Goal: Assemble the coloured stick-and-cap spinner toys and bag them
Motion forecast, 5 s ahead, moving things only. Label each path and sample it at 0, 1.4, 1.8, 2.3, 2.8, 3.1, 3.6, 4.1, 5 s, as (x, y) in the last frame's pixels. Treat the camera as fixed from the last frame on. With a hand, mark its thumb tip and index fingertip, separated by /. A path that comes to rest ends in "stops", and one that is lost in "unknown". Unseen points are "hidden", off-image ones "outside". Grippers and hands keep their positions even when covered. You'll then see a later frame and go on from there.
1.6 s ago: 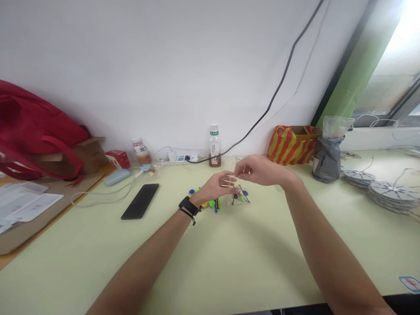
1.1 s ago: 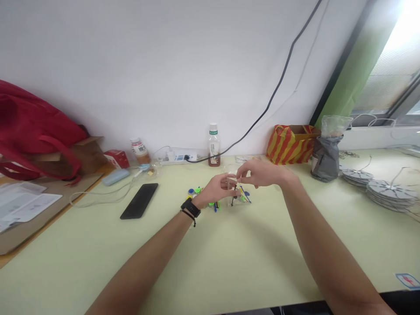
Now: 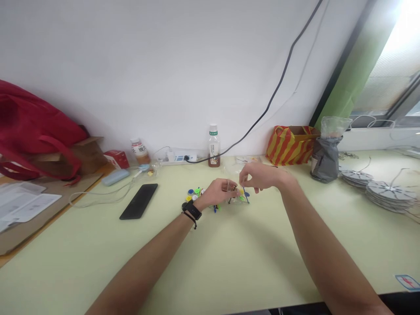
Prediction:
clear zip bag of spinner toys: (238, 194) (231, 206) (225, 227) (222, 226) stops
assembled blue spinner toy: (247, 194) (243, 202) (235, 226) stops
left hand: (243, 196)/(240, 188) (234, 199)/(234, 193) (221, 203)/(222, 202) (213, 201)/(215, 198) (212, 199)/(213, 196) (213, 200)/(213, 199) (214, 202)/(214, 200) stops
right hand: (245, 186)/(244, 189) (239, 177)/(239, 165) (229, 202)/(230, 205) (233, 200)/(228, 196) (233, 197)/(230, 200) (230, 201)/(230, 197) (231, 201)/(229, 199) (233, 199)/(230, 197) (230, 202)/(228, 199)

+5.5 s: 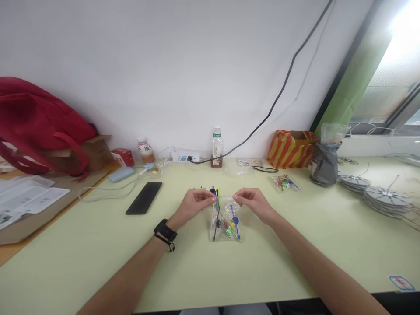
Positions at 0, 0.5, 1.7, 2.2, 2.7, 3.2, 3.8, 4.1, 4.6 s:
clear zip bag of spinner toys: (225, 220) (223, 217) (224, 216) (224, 220) (226, 228) (229, 231) (287, 221) (297, 209) (293, 195)
assembled blue spinner toy: (236, 220) (233, 216) (234, 213) (234, 217) (236, 225) (240, 229) (299, 225) hidden hidden
left hand: (216, 200)/(216, 199) (213, 197)/(214, 197) (215, 198)/(216, 196) (220, 205)/(221, 202) (225, 210)/(225, 214) (223, 214)/(217, 219) (233, 224)/(228, 230) (229, 214)/(224, 222) (193, 180)/(193, 183)
right hand: (234, 198)/(234, 201) (237, 197)/(233, 198) (236, 198)/(231, 196) (231, 204)/(227, 201) (226, 210)/(228, 214) (236, 215)/(239, 219) (299, 214)/(297, 218) (299, 222)/(294, 222) (287, 208)/(285, 208)

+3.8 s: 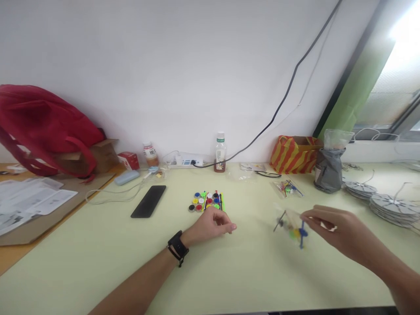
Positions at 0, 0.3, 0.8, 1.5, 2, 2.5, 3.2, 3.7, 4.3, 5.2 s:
clear zip bag of spinner toys: (291, 227) (301, 215) (296, 201) stops
green cap: (217, 207) (217, 207) (217, 207) (216, 207) (220, 208) (224, 209) (223, 209) (221, 207) (230, 219) (225, 206)
green stick: (224, 203) (224, 203) (224, 203) (224, 203) (224, 203) (224, 203) (231, 206) (236, 199) (232, 201) (221, 207)
left hand: (237, 229)/(232, 235) (233, 219)/(228, 227) (197, 184)/(197, 187) (206, 203)/(210, 193) (207, 203)/(209, 193) (202, 200)/(203, 189) (221, 212)/(225, 206) (220, 210)/(222, 207) (232, 224)/(235, 219) (230, 214)/(230, 203)
right hand: (303, 221)/(301, 224) (303, 228)/(298, 228) (290, 213)/(288, 214) (216, 212)/(210, 201) (216, 209)/(213, 206) (237, 210)/(230, 202) (235, 208)/(230, 209) (240, 202)/(239, 203) (241, 191)/(243, 197) (231, 210)/(229, 202)

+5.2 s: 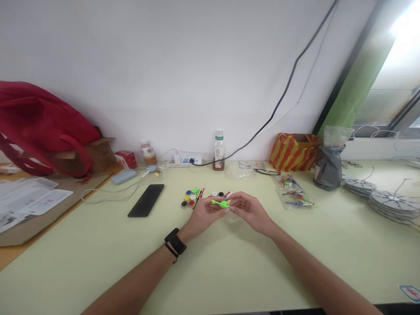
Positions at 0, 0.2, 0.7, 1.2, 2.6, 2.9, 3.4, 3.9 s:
green cap: (224, 205) (224, 205) (226, 211) (228, 211) (228, 204) (228, 205) (240, 192) (265, 190)
green stick: (217, 203) (217, 206) (220, 211) (228, 211) (228, 207) (230, 213) (238, 193) (261, 189)
left hand: (229, 212)/(229, 201) (228, 210)/(230, 202) (229, 216)/(231, 209) (231, 217)/(231, 211) (228, 210)/(227, 203) (229, 211)/(227, 205) (224, 207)/(224, 199) (216, 205)/(217, 202)
right hand: (230, 209)/(228, 201) (231, 209)/(227, 203) (232, 209)/(229, 205) (234, 206)/(230, 200) (231, 207)/(230, 204) (230, 207)/(228, 206) (242, 193)/(242, 194) (267, 191)/(266, 194)

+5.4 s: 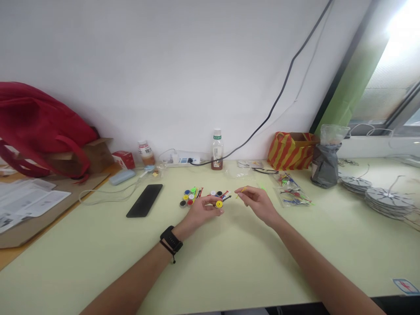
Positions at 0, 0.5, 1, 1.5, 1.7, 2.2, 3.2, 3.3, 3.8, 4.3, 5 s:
yellow cap: (219, 204) (223, 206) (223, 206) (225, 208) (225, 207) (226, 204) (227, 204) (234, 195) (245, 200) (254, 189) (256, 190)
yellow stick: (241, 192) (218, 208) (223, 207) (229, 206) (229, 206) (228, 212) (227, 205) (233, 197) (244, 201) (251, 188) (255, 190)
left hand: (225, 211)/(223, 203) (230, 212)/(230, 203) (227, 211)/(228, 203) (227, 212)/(228, 207) (228, 214)/(229, 209) (227, 209)/(225, 203) (226, 209)/(225, 200) (223, 204)/(222, 196) (212, 203)/(215, 201) (214, 207)/(216, 207) (215, 206)/(216, 202)
right hand: (238, 194)/(235, 194) (230, 206)/(230, 206) (230, 206)/(229, 206) (232, 204)/(231, 201) (233, 203)/(231, 200) (235, 200)/(230, 189) (230, 204)/(229, 206) (236, 197)/(236, 199) (248, 203)/(249, 207) (258, 192)/(255, 196) (237, 201)/(236, 204)

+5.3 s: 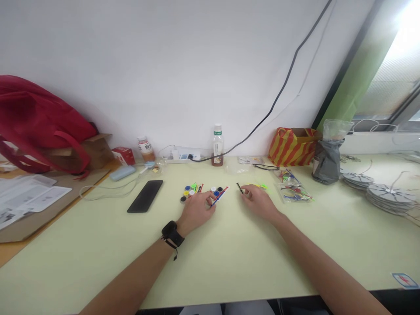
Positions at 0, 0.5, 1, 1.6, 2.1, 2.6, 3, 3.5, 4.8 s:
blue stick: (219, 198) (222, 198) (231, 191) (223, 200) (221, 200) (219, 197) (217, 203) (223, 205) (226, 205)
blue cap: (216, 193) (216, 193) (216, 193) (213, 195) (209, 190) (219, 196) (220, 201) (223, 205) (224, 199)
left hand: (213, 206)/(216, 201) (213, 201)/(217, 201) (212, 197)/(220, 191) (215, 197)/(218, 195) (215, 191)/(212, 188) (226, 203)/(225, 192) (226, 205)/(227, 198) (228, 210)/(228, 205) (224, 202)/(223, 196)
right hand: (244, 195)/(240, 190) (233, 207)/(224, 196) (241, 195)/(239, 196) (233, 202)/(230, 204) (232, 201)/(230, 204) (230, 198)/(228, 201) (229, 202)/(229, 204) (229, 204)/(228, 202) (232, 196)/(241, 211)

